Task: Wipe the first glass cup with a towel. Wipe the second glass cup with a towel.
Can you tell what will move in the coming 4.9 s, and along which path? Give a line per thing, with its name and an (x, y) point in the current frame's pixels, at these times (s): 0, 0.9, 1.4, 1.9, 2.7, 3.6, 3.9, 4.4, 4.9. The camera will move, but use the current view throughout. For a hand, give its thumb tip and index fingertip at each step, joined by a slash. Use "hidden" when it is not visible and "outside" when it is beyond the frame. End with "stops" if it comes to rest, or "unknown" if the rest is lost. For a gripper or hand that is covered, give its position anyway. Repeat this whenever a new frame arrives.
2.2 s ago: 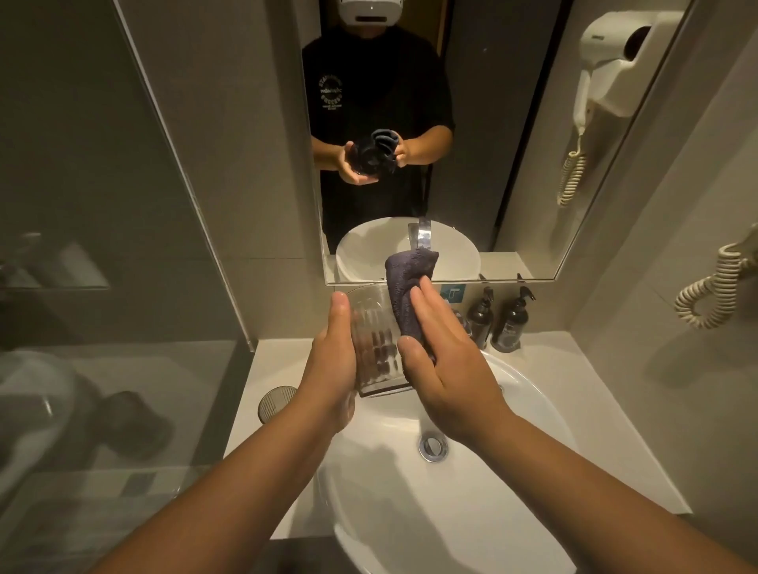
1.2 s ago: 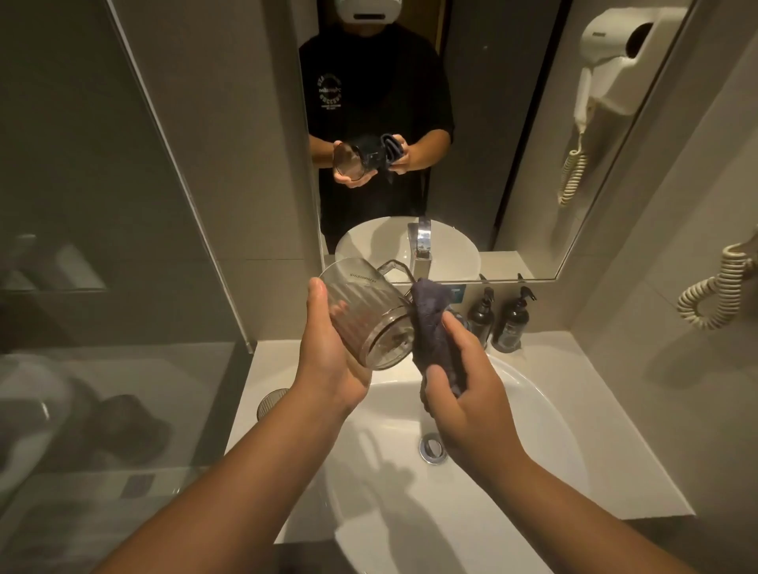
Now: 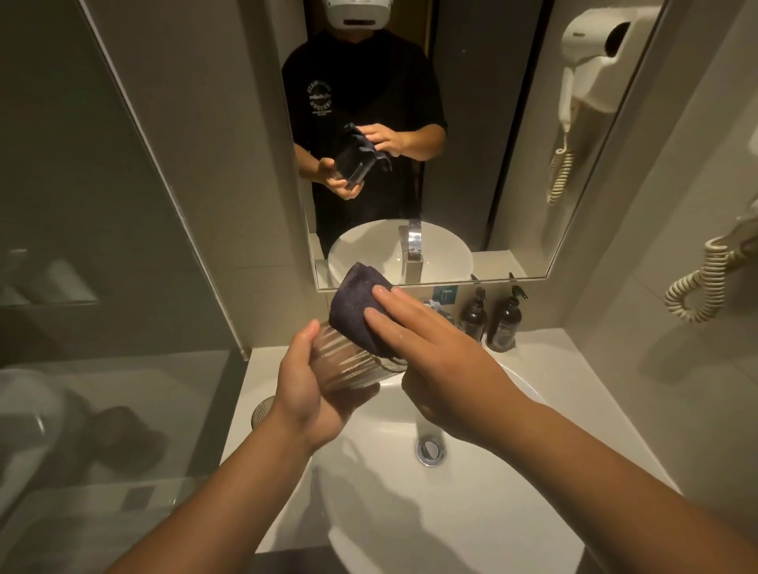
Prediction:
clear glass mug with handle: (353, 356) (351, 420) (363, 527) outside (284, 357) (287, 345) stops
dark navy towel: (364, 310) (453, 497) (466, 571) outside outside hidden hidden hidden hidden
left hand: (321, 321)/(364, 322) (329, 388)/(336, 370) (373, 540)/(363, 459) outside/(385, 531) (302, 386)/(254, 324) (294, 358)/(277, 333) (297, 353)/(279, 329) (241, 386)/(253, 387) (278, 444)/(257, 405)
right hand: (412, 365)/(369, 307) (468, 514)/(429, 513) outside outside/(448, 511) (320, 356)/(314, 350) (303, 336)/(303, 337) (308, 330)/(309, 333) (314, 391)/(308, 379) (285, 434)/(280, 402)

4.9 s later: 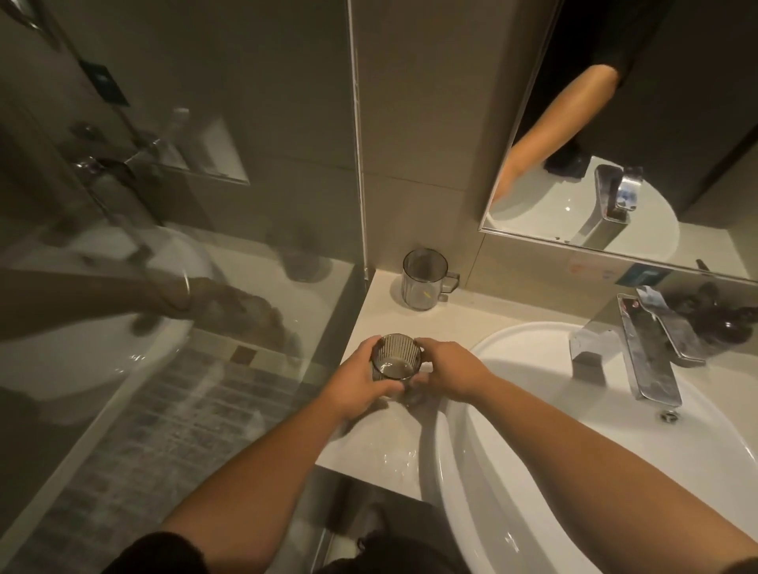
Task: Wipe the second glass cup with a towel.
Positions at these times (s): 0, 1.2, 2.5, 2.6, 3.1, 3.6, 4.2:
ribbed smoky glass tumbler: (397, 365) outside outside outside outside outside outside
dark navy towel: hidden outside (588, 568) (581, 562) (667, 567) outside outside
left hand: (400, 388)/(383, 338) outside/(541, 570) outside/(629, 563) outside/(634, 558) (597, 533)/(591, 512) outside outside
right hand: (411, 382)/(409, 345) outside outside outside outside outside outside

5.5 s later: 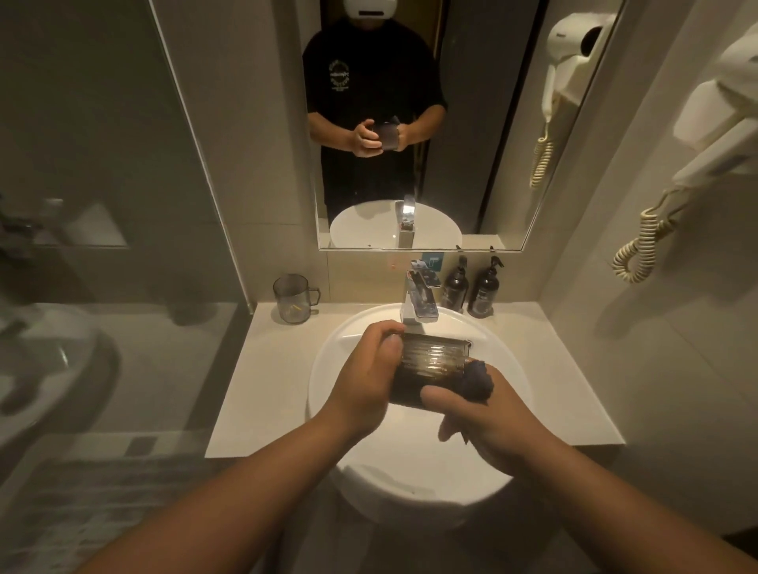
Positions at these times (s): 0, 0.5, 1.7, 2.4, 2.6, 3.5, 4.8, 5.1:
ribbed smoky glass tumbler: (428, 370) (426, 365) (421, 369) (387, 350) (403, 359) (410, 367) (417, 362) (422, 352)
dark navy towel: (467, 382) (461, 386) (463, 382) (499, 328) (447, 356) (439, 341) (454, 345) (465, 334)
left hand: (397, 336)/(414, 331) (400, 320)/(418, 329) (399, 323)/(416, 340) (350, 319)/(377, 330) (375, 330)/(413, 349) (385, 323)/(434, 336) (387, 311)/(441, 334) (390, 297)/(432, 320)
right hand: (422, 393)/(414, 360) (413, 391)/(413, 364) (417, 394)/(416, 368) (509, 312)/(497, 304) (423, 393)/(443, 357) (431, 367)/(428, 313) (459, 352)/(462, 303) (459, 348)/(476, 294)

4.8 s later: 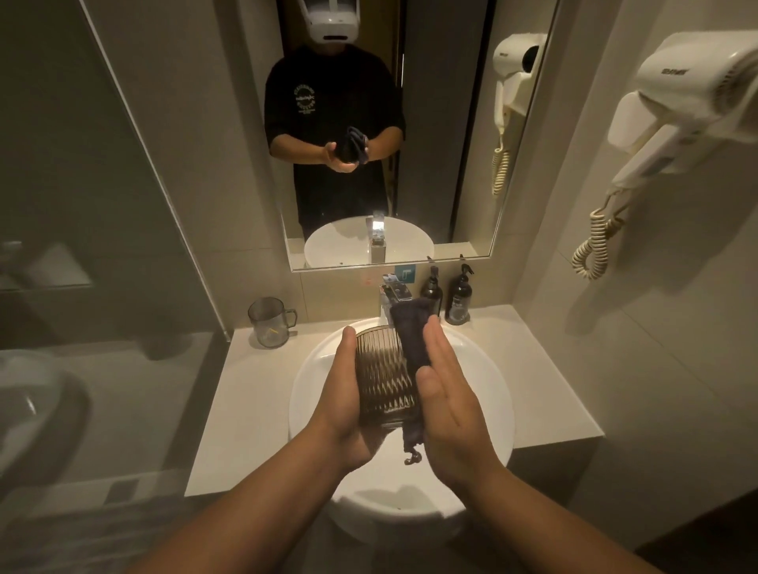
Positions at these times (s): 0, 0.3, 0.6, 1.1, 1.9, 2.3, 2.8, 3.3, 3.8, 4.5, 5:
ribbed smoky glass tumbler: (386, 376) (389, 367) (391, 364) (388, 367) (389, 359) (388, 369) (360, 346) (366, 346) (336, 370) (371, 474) (352, 479)
dark navy towel: (416, 357) (424, 346) (431, 351) (412, 338) (419, 337) (400, 335) (464, 355) (387, 370) (433, 465) (422, 499) (447, 542)
left hand: (352, 329)/(409, 347) (353, 316)/(397, 334) (348, 310)/(411, 334) (363, 308)/(414, 327) (346, 312)/(401, 330) (364, 312)/(414, 331) (325, 308)/(366, 324) (337, 313)/(379, 340) (310, 338)/(329, 348) (387, 457)/(342, 412) (371, 504)/(323, 428)
right hand: (420, 364)/(421, 316) (418, 360)/(431, 307) (431, 343)/(424, 303) (414, 364)/(422, 308) (423, 348)/(422, 299) (406, 355)/(401, 306) (458, 351)/(460, 312) (393, 423)/(371, 385) (455, 470)/(427, 458) (401, 517)/(410, 479) (370, 501)/(348, 438)

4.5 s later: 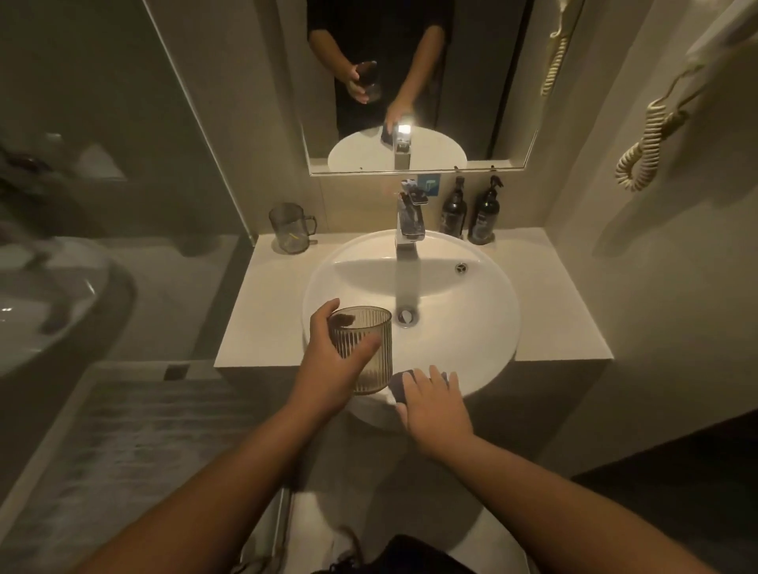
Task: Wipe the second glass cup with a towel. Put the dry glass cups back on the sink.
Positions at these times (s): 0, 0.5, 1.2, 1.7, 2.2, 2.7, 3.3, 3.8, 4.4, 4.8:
ribbed smoky glass tumbler: (361, 349) (341, 347) (318, 214) (336, 217) (340, 222) (343, 225) (341, 219) stops
dark navy towel: (415, 387) (422, 407) hidden hidden hidden hidden hidden hidden hidden hidden
left hand: (378, 337)/(341, 297) (359, 373)/(318, 303) (322, 228)/(311, 198) (341, 227)/(332, 210) (345, 232)/(334, 216) (345, 235)/(332, 222) (290, 238)/(282, 234) (283, 234)/(286, 226) (277, 231)/(289, 224) (287, 228)/(291, 211)
right hand: (394, 399)/(407, 372) (356, 368)/(341, 315) (319, 228)/(324, 197) (340, 231)/(338, 209) (347, 233)/(344, 215) (352, 233)/(356, 218) (306, 215)/(303, 203) (302, 229)/(304, 235) (301, 236)/(310, 231) (300, 237)/(308, 229)

